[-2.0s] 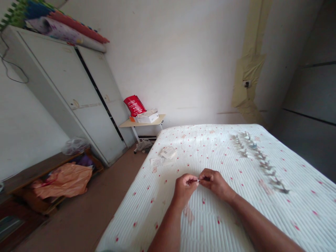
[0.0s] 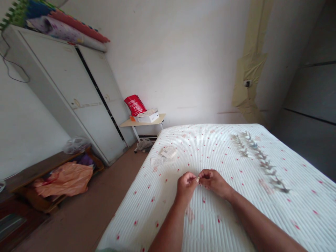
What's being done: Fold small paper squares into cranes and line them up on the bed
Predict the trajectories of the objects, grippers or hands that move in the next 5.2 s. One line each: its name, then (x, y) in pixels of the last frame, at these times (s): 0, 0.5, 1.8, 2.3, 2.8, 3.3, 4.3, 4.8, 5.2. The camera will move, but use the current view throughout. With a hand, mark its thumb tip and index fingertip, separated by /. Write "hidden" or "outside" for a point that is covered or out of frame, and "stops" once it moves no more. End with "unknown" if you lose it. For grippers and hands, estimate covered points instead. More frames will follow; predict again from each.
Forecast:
right hand: (199, 181)/(200, 182) (198, 179)/(201, 183) (197, 176)/(200, 179) (198, 175)/(200, 178) (200, 173)/(201, 179) stops

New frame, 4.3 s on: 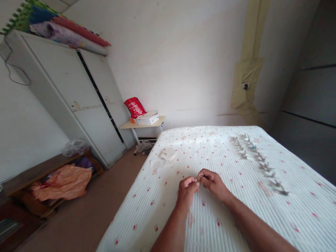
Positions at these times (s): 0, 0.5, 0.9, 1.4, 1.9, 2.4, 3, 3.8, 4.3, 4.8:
small folded paper crane: (197, 181) (197, 179) (198, 180) (193, 174) (195, 175) (196, 177) (193, 178) (194, 179) (190, 178) (192, 177)
left hand: (199, 183)/(196, 189) (197, 182)/(196, 187) (197, 181)/(197, 186) (194, 177)/(194, 177) (195, 179)/(195, 178) (197, 182)/(197, 181) (192, 175)/(194, 182) (190, 176)/(192, 177) (189, 176)/(188, 178) (194, 179)/(191, 173)
right hand: (198, 177)/(200, 182) (198, 176)/(199, 181) (198, 175)/(201, 181) (201, 171)/(202, 175) (197, 177)/(198, 176) (198, 175)/(199, 176) (199, 179)/(199, 178) (200, 181)/(196, 183) (200, 181)/(196, 181) (200, 175)/(198, 178)

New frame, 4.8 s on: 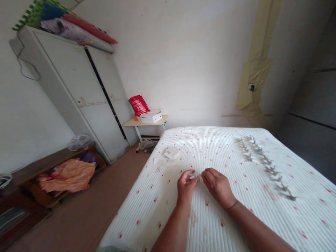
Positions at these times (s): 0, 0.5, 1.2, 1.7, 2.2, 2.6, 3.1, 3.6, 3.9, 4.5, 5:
small folded paper crane: (196, 176) (198, 176) (198, 177) (196, 175) (199, 177) (201, 177) (199, 176) (202, 176) stops
left hand: (197, 178)/(195, 173) (198, 179)/(197, 175) (198, 179)/(198, 176) (196, 176)/(193, 171) (200, 181)/(199, 173) (199, 180)/(200, 178) (196, 179)/(196, 174) (199, 180)/(199, 174) stops

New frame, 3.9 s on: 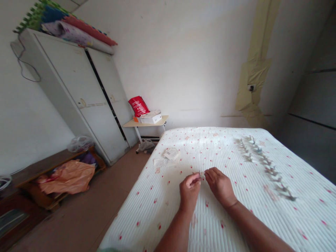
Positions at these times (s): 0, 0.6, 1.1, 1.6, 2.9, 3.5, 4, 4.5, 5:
small folded paper crane: (202, 176) (202, 174) (203, 174) (202, 174) (203, 180) (203, 185) stops
left hand: (200, 182)/(200, 175) (200, 183)/(199, 173) (201, 183)/(200, 173) (202, 184)/(201, 174) (198, 182)/(200, 177) (197, 184)/(202, 182) stops
right hand: (207, 174)/(205, 176) (207, 173)/(204, 173) (208, 173)/(205, 175) (207, 171)/(205, 174) (207, 176)/(205, 180) (204, 183)/(203, 187) (204, 180)/(204, 184) (203, 183)/(203, 185) (205, 183)/(205, 186)

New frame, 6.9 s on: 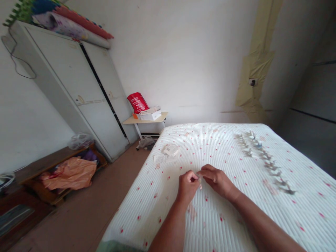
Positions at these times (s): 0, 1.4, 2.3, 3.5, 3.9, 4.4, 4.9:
left hand: (199, 180)/(198, 182) (194, 178)/(198, 180) (197, 178)/(197, 178) (198, 181)/(199, 180) (198, 179)/(201, 180) (195, 178)/(201, 172) (197, 183)/(199, 183)
right hand: (204, 176)/(198, 176) (201, 174)/(204, 179) (201, 176)/(201, 178) (207, 176)/(203, 179) (206, 177)/(205, 181) (213, 181)/(205, 181) (211, 181)/(206, 184)

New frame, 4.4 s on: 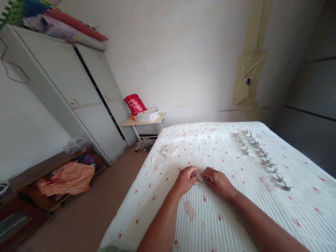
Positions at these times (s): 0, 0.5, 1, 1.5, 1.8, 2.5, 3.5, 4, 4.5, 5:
small folded paper crane: (199, 178) (199, 181) (197, 179) (198, 181) (198, 181) (198, 181) (199, 183) (198, 182) (198, 184) (198, 185)
left hand: (193, 179)/(199, 172) (195, 184)/(197, 183) (195, 181)/(198, 179) (194, 179)/(198, 181) (193, 179)/(197, 182) (196, 181)/(198, 181) (198, 182)/(199, 182) (197, 182)/(199, 182) (187, 181)/(190, 180) (199, 189)/(197, 185)
right hand: (211, 181)/(203, 181) (209, 181)/(204, 184) (202, 179)/(202, 183) (203, 180)/(204, 183) (203, 180)/(204, 182) (203, 180)/(203, 183) (203, 180)/(203, 183) (202, 180)/(203, 183) (201, 182)/(201, 182) (207, 174)/(200, 176)

